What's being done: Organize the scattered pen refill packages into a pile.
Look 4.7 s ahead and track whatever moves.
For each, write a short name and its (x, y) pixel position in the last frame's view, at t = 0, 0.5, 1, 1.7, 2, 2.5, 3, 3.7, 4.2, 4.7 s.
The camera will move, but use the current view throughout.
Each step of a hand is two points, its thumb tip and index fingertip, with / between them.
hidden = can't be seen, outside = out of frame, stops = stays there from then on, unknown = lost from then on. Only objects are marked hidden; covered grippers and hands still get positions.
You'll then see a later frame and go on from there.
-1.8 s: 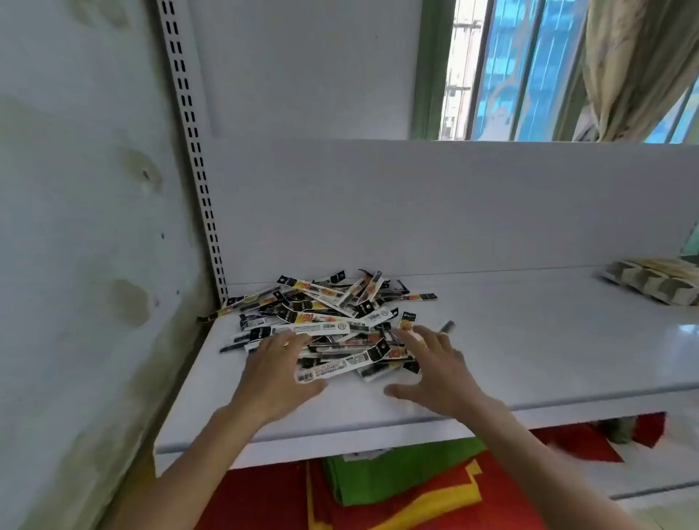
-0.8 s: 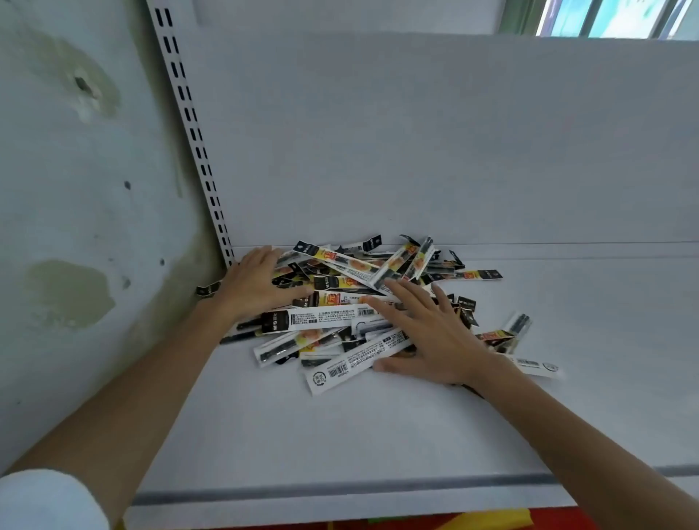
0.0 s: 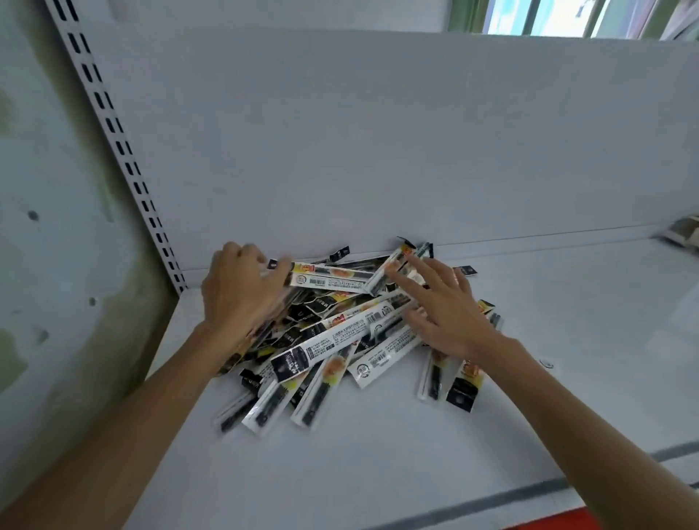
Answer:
pile of pen refill packages: (344, 326) (352, 330) (337, 335) (371, 348) (389, 352) (406, 335) (398, 337) (349, 317) (366, 320) (372, 353)
left hand: (289, 253)/(267, 262) (346, 289)/(332, 275) (273, 307)/(240, 306) (361, 324)/(352, 317) (395, 275)/(353, 283) (431, 242)/(384, 261) (438, 315)/(393, 264) (375, 320)/(366, 246) (391, 363)/(413, 277) (396, 389)/(365, 288)
right hand: (405, 305)/(387, 265) (418, 334)/(430, 306) (417, 317)/(450, 294) (387, 295)/(414, 267) (395, 281)/(431, 269) (404, 256)/(421, 261) (414, 273)/(388, 269) (438, 286)/(468, 262) (464, 309)/(487, 291) (463, 230)/(462, 221)

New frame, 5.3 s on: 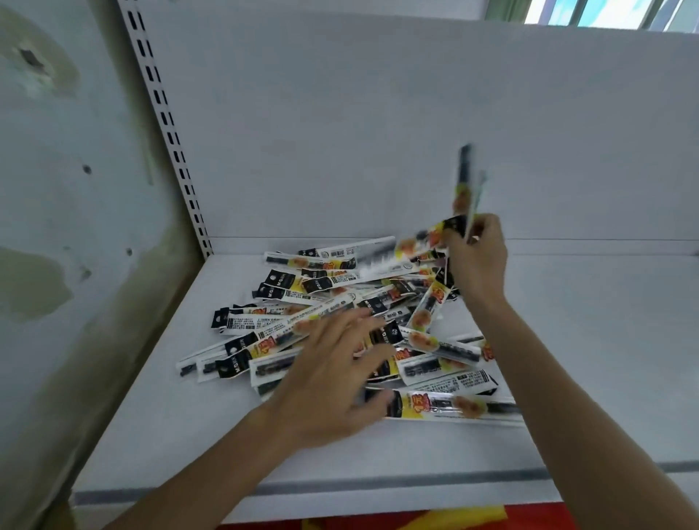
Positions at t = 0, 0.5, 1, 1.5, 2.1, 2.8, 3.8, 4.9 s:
pile of pen refill packages: (349, 328) (348, 330) (347, 328) (339, 325) (351, 309) (354, 312) (347, 319) (346, 320)
left hand: (393, 386)/(390, 351) (327, 395)/(313, 362) (384, 407)/(388, 371) (373, 378)/(386, 313) (367, 346)/(340, 292) (390, 367)/(375, 286) (337, 389)/(304, 288) (304, 387)/(261, 289)
right hand: (446, 228)/(462, 228) (437, 333)/(406, 290) (445, 297)/(440, 290) (359, 322)/(343, 296) (474, 382)/(476, 363) (457, 297)/(451, 287) (423, 285)/(409, 250) (418, 278)/(430, 270)

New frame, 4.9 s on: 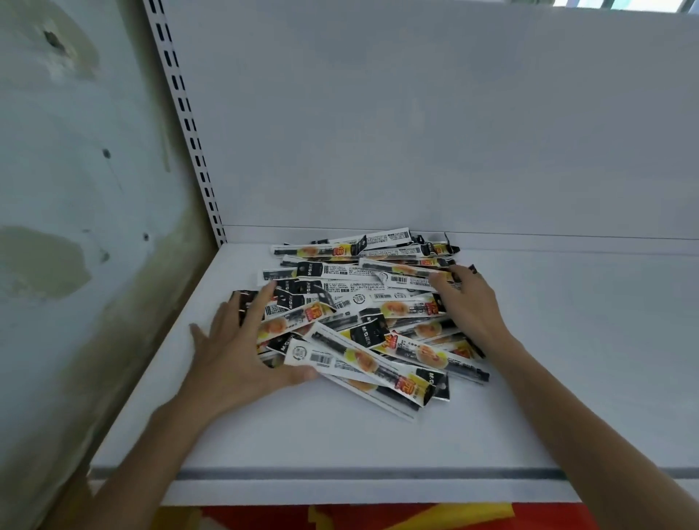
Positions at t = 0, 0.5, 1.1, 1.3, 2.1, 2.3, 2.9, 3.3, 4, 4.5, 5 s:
pile of pen refill packages: (358, 311) (368, 314) (368, 299) (362, 303) (361, 316) (360, 316) (361, 325) (359, 331) (361, 310) (369, 276) (365, 266)
left hand: (315, 375)/(274, 277) (360, 332)/(341, 281) (369, 365)/(361, 297) (371, 410)/(355, 309) (286, 266)/(263, 255) (315, 267)/(296, 258) (308, 222)/(312, 231) (301, 214)/(302, 221) (327, 336)/(317, 311) (356, 314)/(340, 254) (348, 292)/(343, 234)
right hand: (432, 271)/(444, 264) (433, 264)/(445, 252) (382, 334)/(360, 320) (347, 387)/(338, 336) (427, 274)/(447, 264) (409, 276)/(419, 264) (417, 229)/(412, 248) (415, 228)/(419, 226) (358, 379)/(362, 311) (360, 327)/(369, 253) (362, 302)/(365, 240)

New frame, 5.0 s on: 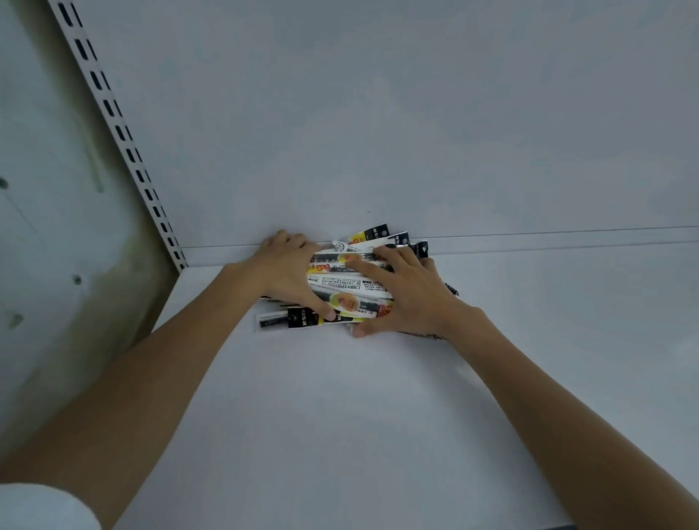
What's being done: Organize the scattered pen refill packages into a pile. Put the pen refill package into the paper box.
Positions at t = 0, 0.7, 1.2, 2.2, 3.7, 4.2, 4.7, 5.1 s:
pile of pen refill packages: (349, 279) (362, 327) (357, 346) (357, 346) (357, 346) (357, 346) (357, 346) hidden
pair of pen refill packages: hidden hidden hidden (205, 370) (345, 362) (374, 307) outside outside
single pen refill package: hidden hidden hidden (453, 418) (473, 376) (524, 360) outside hidden
left hand: (335, 320)/(323, 248) (381, 389)/(364, 291) (350, 361)/(345, 343) (207, 340)/(234, 344) (358, 379)/(338, 336) (371, 316)/(361, 283) outside outside
right hand: (352, 330)/(349, 256) (407, 323)/(390, 270) (432, 402)/(426, 397) (396, 350)/(373, 343) (454, 345)/(447, 328) (504, 355)/(498, 313) outside unknown

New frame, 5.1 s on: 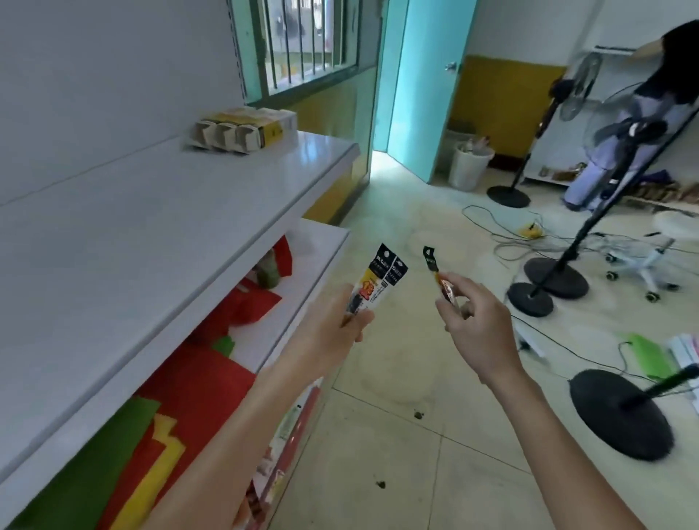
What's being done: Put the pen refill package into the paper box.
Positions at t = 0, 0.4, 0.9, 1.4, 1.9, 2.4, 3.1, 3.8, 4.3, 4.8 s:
pair of pen refill packages: (366, 290) (412, 270) (350, 181) (273, 113) (255, 113) (227, 100) (256, 114) (255, 92) (266, 113) (281, 107)
single pen refill package: (446, 288) (473, 261) (395, 195) (309, 126) (279, 126) (235, 119) (256, 126) hidden hidden hidden
yellow and white paper box: (269, 131) (269, 131) (269, 131) (269, 131) (269, 131) (265, 139) (269, 133) (275, 130) (281, 125) (282, 120)
left hand: (370, 303)/(364, 303) (401, 285)/(402, 287) (343, 194)/(345, 196) (271, 122)/(269, 119) (255, 120)/(252, 129) (212, 119)/(220, 123) (243, 119)/(245, 130) (237, 107)/(244, 104) (264, 119)/(256, 126) (273, 126)/(269, 110)
right hand: (437, 297)/(433, 271) (465, 268)/(460, 242) (384, 193)/(375, 176) (300, 129)/(290, 113) (279, 132)/(261, 116) (278, 136)/(257, 116) (282, 137)/(264, 113) (287, 138)/(270, 113) (290, 135)/(274, 109) (290, 133)/(274, 107)

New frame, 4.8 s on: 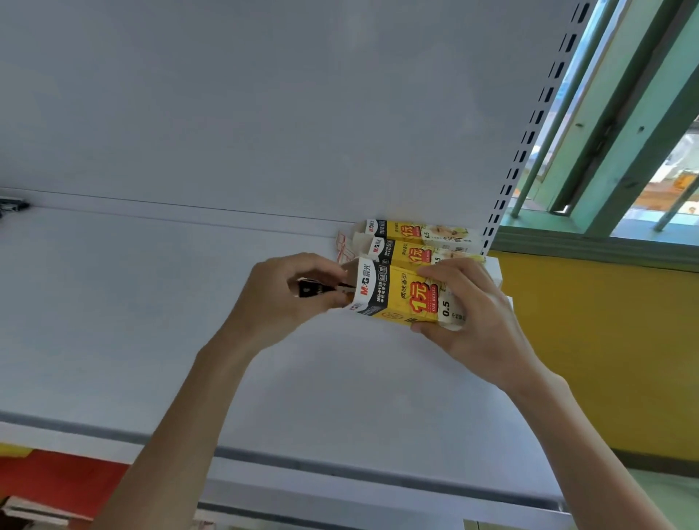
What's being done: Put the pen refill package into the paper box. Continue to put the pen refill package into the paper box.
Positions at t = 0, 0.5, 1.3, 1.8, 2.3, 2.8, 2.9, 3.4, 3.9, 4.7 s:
pair of pen refill packages: (341, 288) (343, 306) (327, 330) hidden hidden hidden hidden hidden hidden hidden
yellow and white paper box: (426, 297) (426, 308) (425, 333) hidden hidden hidden hidden hidden hidden hidden
left hand: (344, 298)/(348, 275) (364, 330)/(373, 277) (188, 435)/(188, 390) outside outside outside outside outside outside outside
right hand: (411, 327)/(421, 270) (413, 335)/(413, 281) (243, 427)/(216, 387) outside outside outside outside outside outside outside

